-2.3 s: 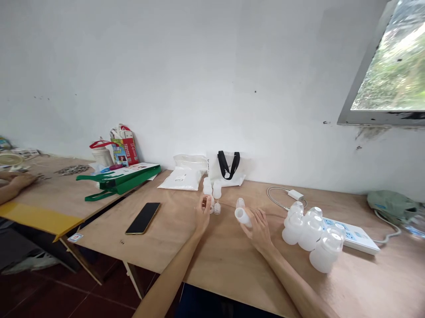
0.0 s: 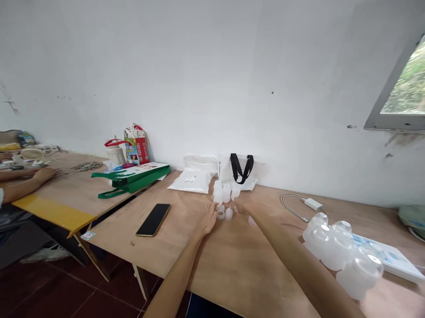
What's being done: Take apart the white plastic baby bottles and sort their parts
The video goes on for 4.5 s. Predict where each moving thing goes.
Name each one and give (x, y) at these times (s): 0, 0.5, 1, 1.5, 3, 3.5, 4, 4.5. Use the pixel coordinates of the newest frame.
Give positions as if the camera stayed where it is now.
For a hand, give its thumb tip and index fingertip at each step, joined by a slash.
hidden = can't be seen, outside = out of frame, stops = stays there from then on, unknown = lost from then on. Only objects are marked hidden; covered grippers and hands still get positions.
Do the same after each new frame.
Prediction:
white plastic baby bottle: (317, 243) (317, 243) (317, 243) (315, 247) (264, 239) (274, 235) (266, 237) (257, 233)
clear bottle cap: (322, 232) (322, 232) (322, 232) hidden (219, 217) (257, 207) stops
white screw ring: hidden hidden hidden hidden (261, 228) (272, 224) (258, 223) (250, 225)
left hand: (214, 213)/(218, 206) (207, 212)/(210, 204) (210, 208)/(213, 205) (215, 206)/(214, 202) (226, 222)/(224, 214) (261, 212)/(259, 206) (261, 223)/(261, 219) (259, 224)/(249, 228)
right hand: (233, 209)/(234, 204) (223, 197)/(226, 195) (239, 207)/(235, 209) (312, 231)/(305, 217) (253, 233)/(258, 233) (264, 225)/(267, 226) (255, 232)/(253, 227) (255, 237)/(254, 230)

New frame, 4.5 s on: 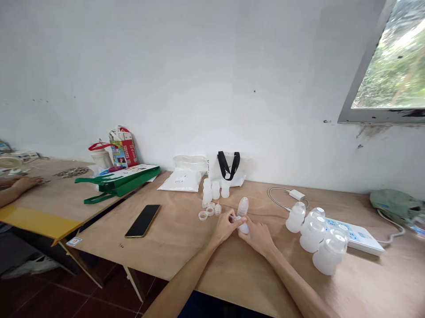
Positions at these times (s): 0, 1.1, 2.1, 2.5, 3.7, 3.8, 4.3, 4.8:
white plastic baby bottle: (243, 226) (241, 224) (245, 222) (249, 221) (252, 218) stops
white screw ring: (236, 219) (237, 220) (238, 216) (230, 211) hidden hidden (217, 207) (218, 205)
left hand: (244, 218)/(236, 222) (240, 213)/(236, 223) (240, 215)/(240, 220) (235, 213)/(234, 209) (220, 199)/(222, 200) (220, 202)/(222, 202) stops
right hand: (242, 230)/(242, 224) (244, 228)/(241, 219) (242, 224)/(244, 216) (244, 220)/(245, 216) unknown

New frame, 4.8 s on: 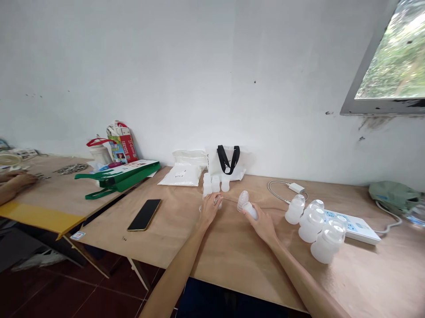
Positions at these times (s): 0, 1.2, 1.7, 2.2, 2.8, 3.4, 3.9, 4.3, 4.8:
white plastic baby bottle: (250, 210) (250, 211) (250, 211) (244, 217) (252, 210) (255, 195) (238, 184) stops
clear bottle cap: (299, 201) (299, 201) (299, 201) (299, 201) (299, 201) (299, 201) (299, 201) (299, 201) (275, 191)
left hand: (222, 197)/(222, 195) (222, 198)/(220, 196) (222, 199)/(219, 197) (243, 219)/(245, 207) (206, 196)/(205, 189) (208, 200)/(210, 196) (208, 199)/(209, 198) (238, 201)/(241, 195) (302, 208)/(308, 197)
right hand: (247, 210)/(248, 207) (246, 211)/(247, 207) (245, 211)/(248, 207) (239, 221)/(239, 212) (250, 209)/(252, 203) (254, 194)/(255, 189) (246, 194)/(243, 187) (260, 204)/(251, 198) unknown

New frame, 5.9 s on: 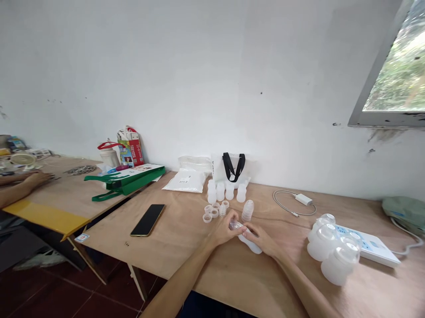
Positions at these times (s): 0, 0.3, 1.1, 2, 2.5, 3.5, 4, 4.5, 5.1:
white plastic baby bottle: (250, 242) (245, 229) (255, 247) (261, 228) (255, 235) (252, 225) (259, 237) (259, 232) (262, 229)
clear bottle cap: (234, 226) (231, 220) (205, 196) (247, 203) stops
white screw ring: hidden hidden (243, 234) (258, 215) (246, 223) (244, 220) (243, 220) hidden hidden
clear silicone nipple: hidden hidden (238, 228) (256, 208) hidden hidden hidden (236, 226) (239, 251)
left hand: (245, 229)/(238, 224) (239, 219)/(234, 224) (213, 189)/(212, 196) (248, 205)/(249, 199) (251, 220)/(245, 224) (244, 216)/(246, 219) (242, 214)/(240, 218) unknown
right hand: (242, 232)/(241, 235) (241, 233)/(238, 227) (248, 240)/(247, 236) (257, 221)/(260, 219) (245, 231)/(252, 228) (247, 227)/(246, 219) (252, 227)/(245, 227) (255, 220)/(252, 223) (260, 217)/(257, 219)

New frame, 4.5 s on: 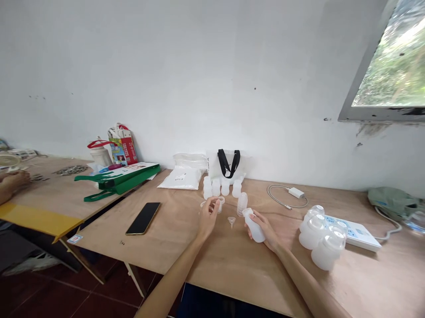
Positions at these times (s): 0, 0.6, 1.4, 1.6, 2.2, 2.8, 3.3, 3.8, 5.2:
white plastic baby bottle: (254, 226) (256, 223) (256, 223) (255, 224) (254, 225) (247, 214) (258, 199) (246, 189) (237, 189)
clear silicone nipple: (231, 221) (235, 244) (216, 193) (218, 191) hidden hidden hidden hidden hidden
right hand: (250, 215)/(247, 217) (254, 211)/(252, 214) (252, 211)/(249, 213) (251, 212)/(249, 214) (249, 215)/(246, 215) (248, 217)/(248, 209) (257, 200)/(260, 192) (249, 197)/(249, 195) (292, 215)/(292, 210)

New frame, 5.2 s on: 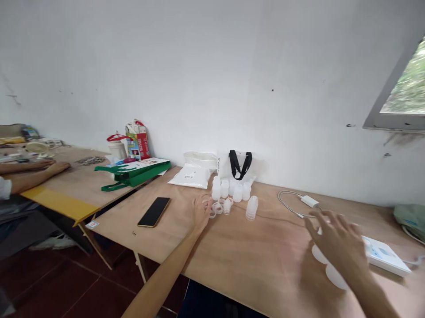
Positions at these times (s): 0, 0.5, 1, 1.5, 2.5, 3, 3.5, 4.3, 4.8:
white plastic baby bottle: (321, 250) (282, 239) (251, 237) (245, 235) (244, 230) (246, 230) (248, 229) (271, 228) (271, 227)
clear bottle cap: hidden (286, 228) (250, 221) (244, 222) (235, 222) (236, 222) (237, 223) (241, 191) (256, 199)
left hand: (210, 199)/(214, 207) (220, 207)/(221, 197) (252, 229)/(250, 215) unknown
right hand: (307, 224)/(306, 219) (290, 232)/(288, 219) (245, 236)/(246, 215) (244, 242)/(243, 240) (245, 233)/(245, 228) (244, 231)/(244, 228) (242, 235)/(241, 232) (264, 214)/(264, 218) (263, 215)/(263, 218)

